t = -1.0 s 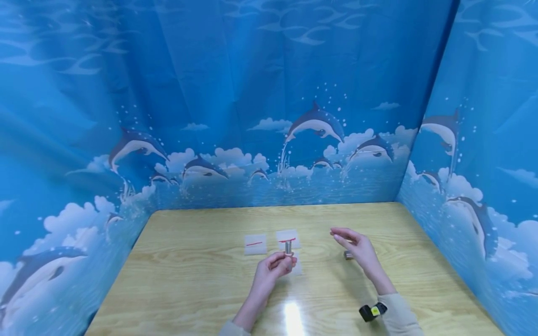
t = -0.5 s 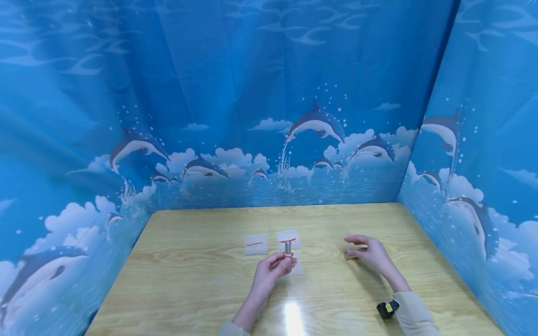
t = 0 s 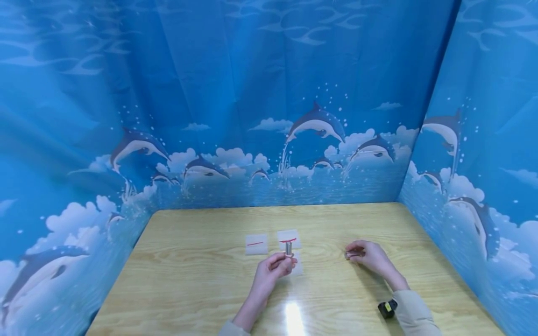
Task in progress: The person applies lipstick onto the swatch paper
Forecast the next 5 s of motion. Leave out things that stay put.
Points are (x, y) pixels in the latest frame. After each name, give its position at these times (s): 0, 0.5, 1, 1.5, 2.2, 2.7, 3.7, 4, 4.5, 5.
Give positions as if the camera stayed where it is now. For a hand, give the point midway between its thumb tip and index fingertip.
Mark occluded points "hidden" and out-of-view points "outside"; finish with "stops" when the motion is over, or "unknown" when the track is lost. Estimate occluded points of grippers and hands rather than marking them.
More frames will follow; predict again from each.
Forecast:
metallic lipstick tube: (288, 251) (289, 252) (290, 251) (291, 252) (290, 253) (292, 253) (295, 257) (293, 258) (291, 259) (275, 262)
metallic lipstick cap: (350, 255) (348, 256) (344, 250) (326, 243) (306, 243) (299, 243) (296, 243) (294, 250) (292, 250) (277, 251)
left hand: (291, 258) (292, 258) (292, 259) (293, 259) (292, 259) (293, 259) (296, 263) (295, 260) (293, 260) (274, 254)
right hand: (347, 255) (344, 255) (340, 249) (324, 242) (305, 244) (299, 244) (294, 241) (290, 246) (288, 244) (273, 237)

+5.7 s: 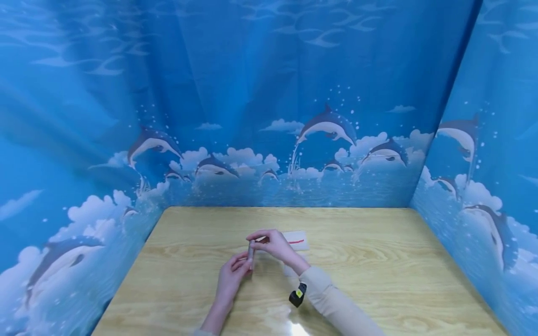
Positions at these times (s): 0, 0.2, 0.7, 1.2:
metallic lipstick tube: (250, 262) (243, 263) (238, 265) (236, 267)
metallic lipstick cap: (251, 250) (245, 251) (239, 255) (237, 257)
left hand: (249, 257) (243, 259) (238, 264) (238, 265)
right hand: (248, 242) (241, 243) (236, 248) (234, 251)

